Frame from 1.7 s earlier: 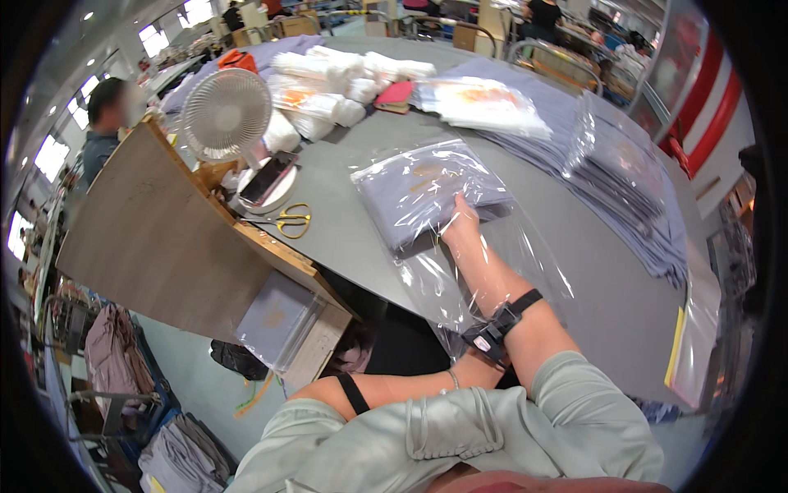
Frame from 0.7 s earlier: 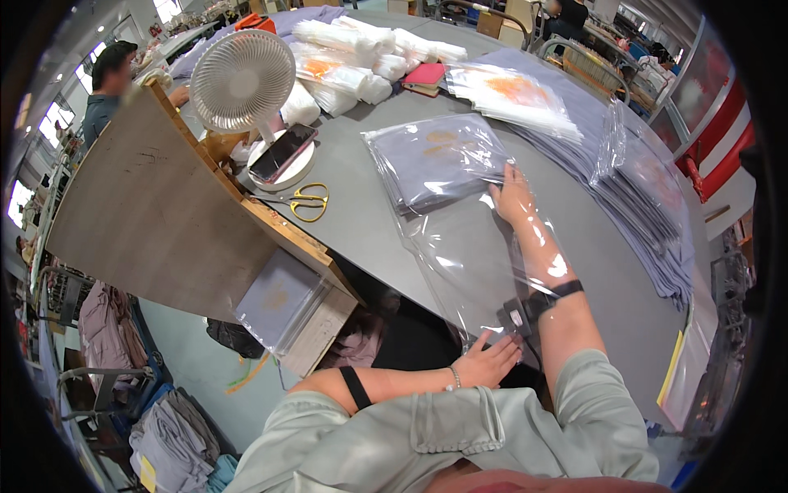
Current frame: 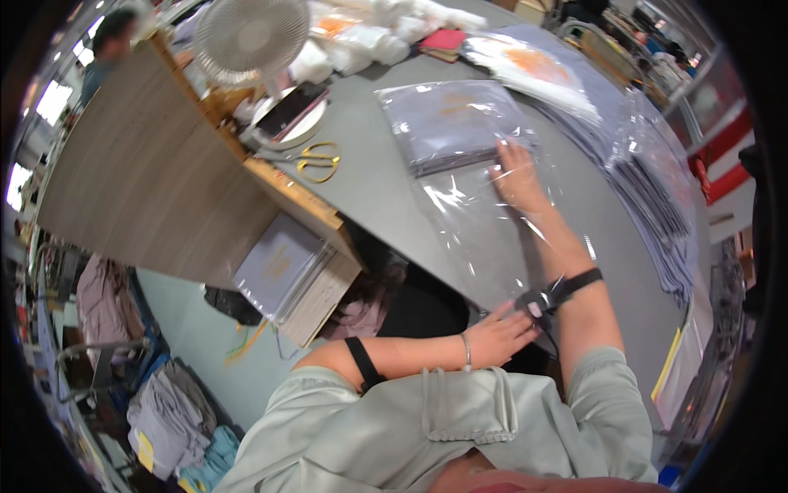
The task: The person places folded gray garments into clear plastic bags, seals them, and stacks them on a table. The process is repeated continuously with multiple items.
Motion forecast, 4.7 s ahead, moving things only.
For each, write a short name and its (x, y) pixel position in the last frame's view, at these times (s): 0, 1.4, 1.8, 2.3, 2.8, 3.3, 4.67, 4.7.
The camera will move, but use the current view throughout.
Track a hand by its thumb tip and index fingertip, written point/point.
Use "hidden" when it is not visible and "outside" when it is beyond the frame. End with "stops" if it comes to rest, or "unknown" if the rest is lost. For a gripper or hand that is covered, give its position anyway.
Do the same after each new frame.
large clear plastic bag: (478, 191) (513, 215) stops
stack of wrapped gray garments: (278, 266) (277, 260) (236, 266) (439, 475) outside (582, 334) (571, 302) (573, 301)
left hand: (510, 370)/(541, 335) (260, 285)/(261, 286) (222, 322)/(218, 309) (244, 415)/(228, 396) (320, 467)/(313, 450) (600, 278)/(606, 241) (482, 311)/(495, 272) (483, 311)/(497, 275)
right hand: (494, 170)/(502, 140) (571, 342)/(575, 318) (526, 342)/(546, 299) (398, 364)/(410, 358) (473, 416)/(535, 380) (608, 344)/(609, 320) (604, 305)/(587, 300) (608, 305)/(590, 298)

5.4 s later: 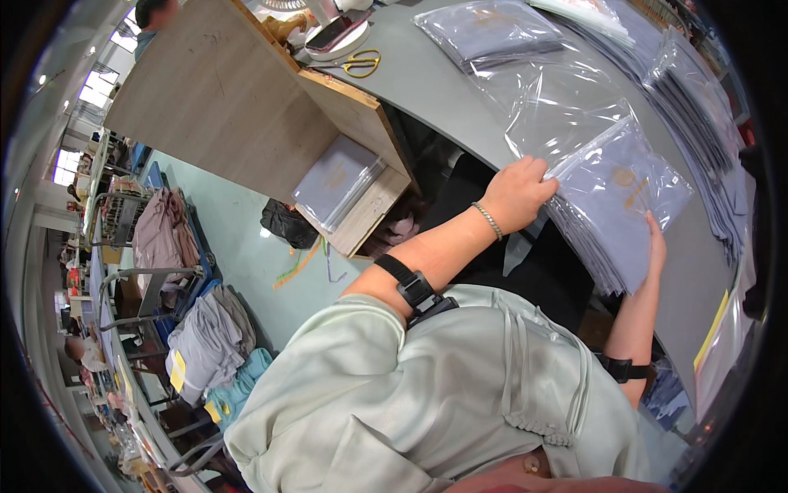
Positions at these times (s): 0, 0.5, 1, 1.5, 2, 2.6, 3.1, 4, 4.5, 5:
large clear plastic bag: (542, 92) (542, 92) (542, 92) (542, 92) (542, 92) (542, 92) (542, 92) (517, 95) (507, 92) (515, 118)
stack of wrapped gray garments: (618, 203) (611, 200) (611, 201) (604, 199) (601, 204) (606, 203) (605, 205) (582, 169) (570, 175) (531, 103)
left hand: (539, 194)/(545, 186) (536, 203)/(522, 189) (548, 197)/(545, 207) (543, 194)/(543, 207) (544, 202)/(545, 222) (537, 181)/(539, 174) (544, 209)/(548, 193) (531, 228)/(533, 222) (529, 231)/(537, 229) (534, 244)/(535, 266)
right hand: (647, 210)/(631, 210) (649, 212)/(635, 211) (649, 209)/(632, 209) (645, 210)/(632, 208) (650, 223)/(635, 218) (629, 225)/(620, 220) (628, 225)/(619, 220) (591, 185)/(583, 180) (572, 196)/(560, 189) (532, 125)/(522, 128)

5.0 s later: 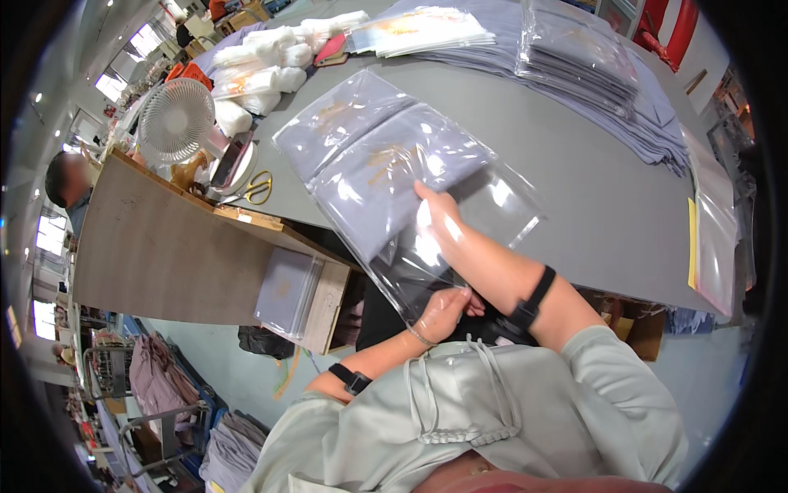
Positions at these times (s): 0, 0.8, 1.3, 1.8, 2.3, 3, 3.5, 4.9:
stack of wrapped gray garments: (340, 120) (340, 120) (340, 120) (340, 120) (340, 120) (340, 120) (340, 120) (372, 99)
large clear plastic bag: (400, 185) (384, 177) (404, 186) (409, 172) (410, 171) (410, 171) (407, 168) (397, 148)
stack of wrapped gray garments: (396, 175) (380, 170) (401, 164) (401, 164) (401, 164) (401, 164) (401, 164) (402, 177)
thin adhesive backing strip: hidden (448, 294) (445, 301) (450, 274) (478, 315) (394, 336) hidden hidden
left hand: (464, 287)/(477, 304) (429, 221)/(428, 181) (433, 242)/(444, 203) (433, 220)/(446, 183) (383, 214)/(400, 173) (343, 347)/(345, 345) (361, 264)/(369, 239) (380, 200)/(363, 172)
right hand: (418, 183)/(413, 187) (478, 241)/(476, 208) (504, 269)/(501, 260) (509, 254)/(510, 245) (620, 321)/(623, 321) (530, 233)/(523, 213) (512, 193)/(498, 181) (454, 176)/(460, 140)

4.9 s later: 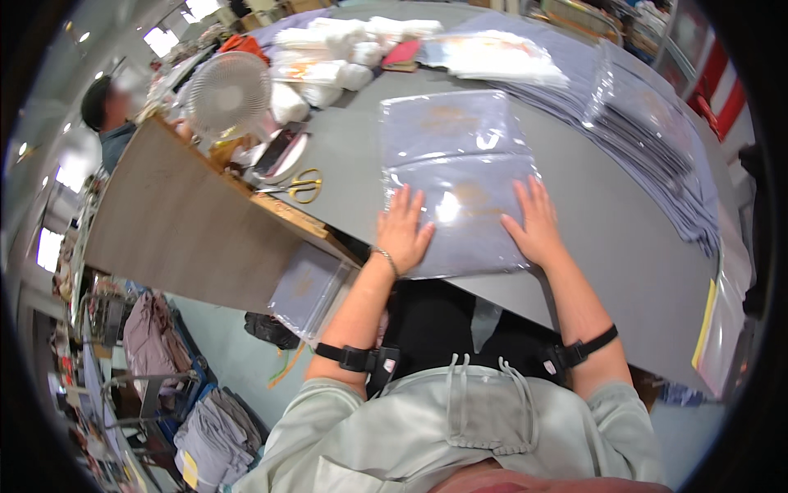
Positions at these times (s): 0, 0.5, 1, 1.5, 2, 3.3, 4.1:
stack of wrapped gray garments: (446, 123) (484, 160) (532, 152) (547, 165) (545, 164) (561, 188) (564, 191)
large clear plastic bag: (456, 175) (497, 221) (528, 220) (546, 231) (546, 227) (551, 247) (551, 248)
stack of wrapped gray garments: (465, 216) (496, 270) (510, 260) (528, 270) (529, 268) (533, 290) (531, 288)
left hand: (431, 227)/(418, 194) (454, 262)/(446, 227) (484, 228)/(482, 196) (508, 205)/(492, 178) (507, 206)/(495, 175) (511, 214)/(519, 202) (510, 216)/(519, 205)
right hand: (507, 219)/(521, 183) (553, 278)/(569, 241) (572, 259)/(586, 223) (605, 252)/(620, 236) (605, 251)/(620, 237) (618, 267)/(608, 265) (619, 266)/(609, 266)

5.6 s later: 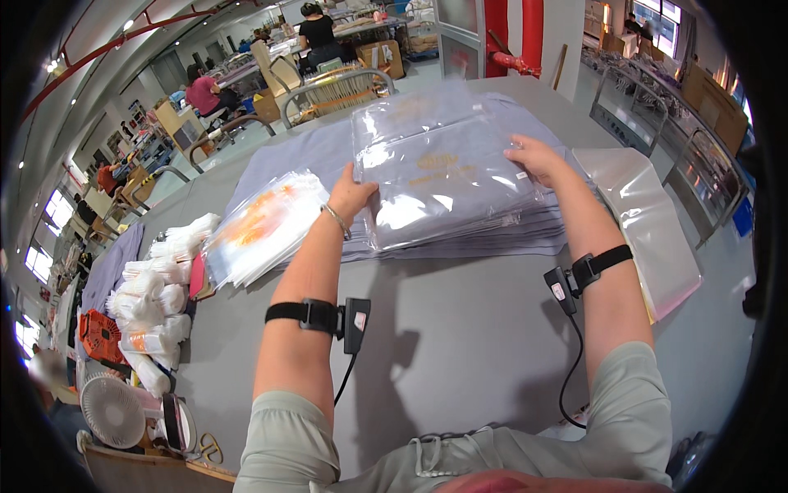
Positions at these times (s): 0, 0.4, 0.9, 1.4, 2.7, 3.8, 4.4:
stack of wrapped gray garments: (416, 117) (418, 101) stops
large clear plastic bag: (437, 160) (440, 144) (431, 146) stops
stack of wrapped gray garments: (446, 179) (447, 161) (434, 161) stops
large clear plastic bag: (638, 222) (638, 222) (638, 222) (650, 226) (420, 425) (291, 413) (285, 405)
left hand: (374, 174)/(352, 157) (376, 165)/(358, 155) (336, 193)/(325, 178) (302, 367)/(293, 351) (323, 435)/(371, 402) (236, 418)/(240, 413) (277, 418)/(260, 404)
right hand: (505, 148)/(510, 135) (500, 144)/(509, 134) (567, 163)/(569, 164) (645, 270)/(649, 270) (398, 481)/(406, 475) (382, 435)/(356, 407) (372, 398)/(355, 368)

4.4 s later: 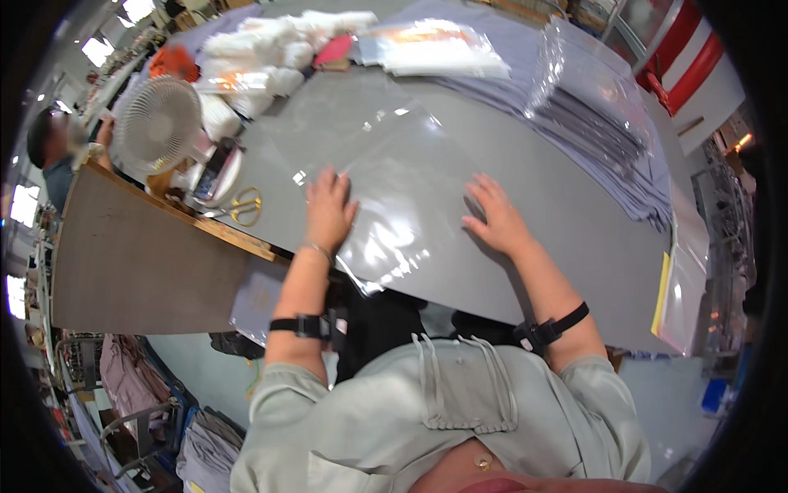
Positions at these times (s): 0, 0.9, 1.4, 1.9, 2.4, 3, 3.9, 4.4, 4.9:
stack of wrapped gray garments: (256, 302) (256, 302) (256, 302) (260, 296) (207, 304) (271, 404) (474, 274) (501, 263) (519, 265)
left hand: (354, 200)/(347, 177) (279, 293)/(273, 284) (267, 342)/(272, 344) (252, 323)/(257, 323) (223, 351)/(218, 339) (240, 406)/(232, 386) (427, 213)/(413, 193) (476, 210)/(472, 202) (453, 191)/(439, 186)
right hand: (465, 222)/(468, 186) (460, 229)/(455, 197) (436, 252)/(433, 219) (440, 254)/(436, 220) (396, 279)/(393, 237) (355, 362)/(342, 363) (522, 264)/(510, 246) (524, 249)/(518, 244) (545, 253)/(541, 249)

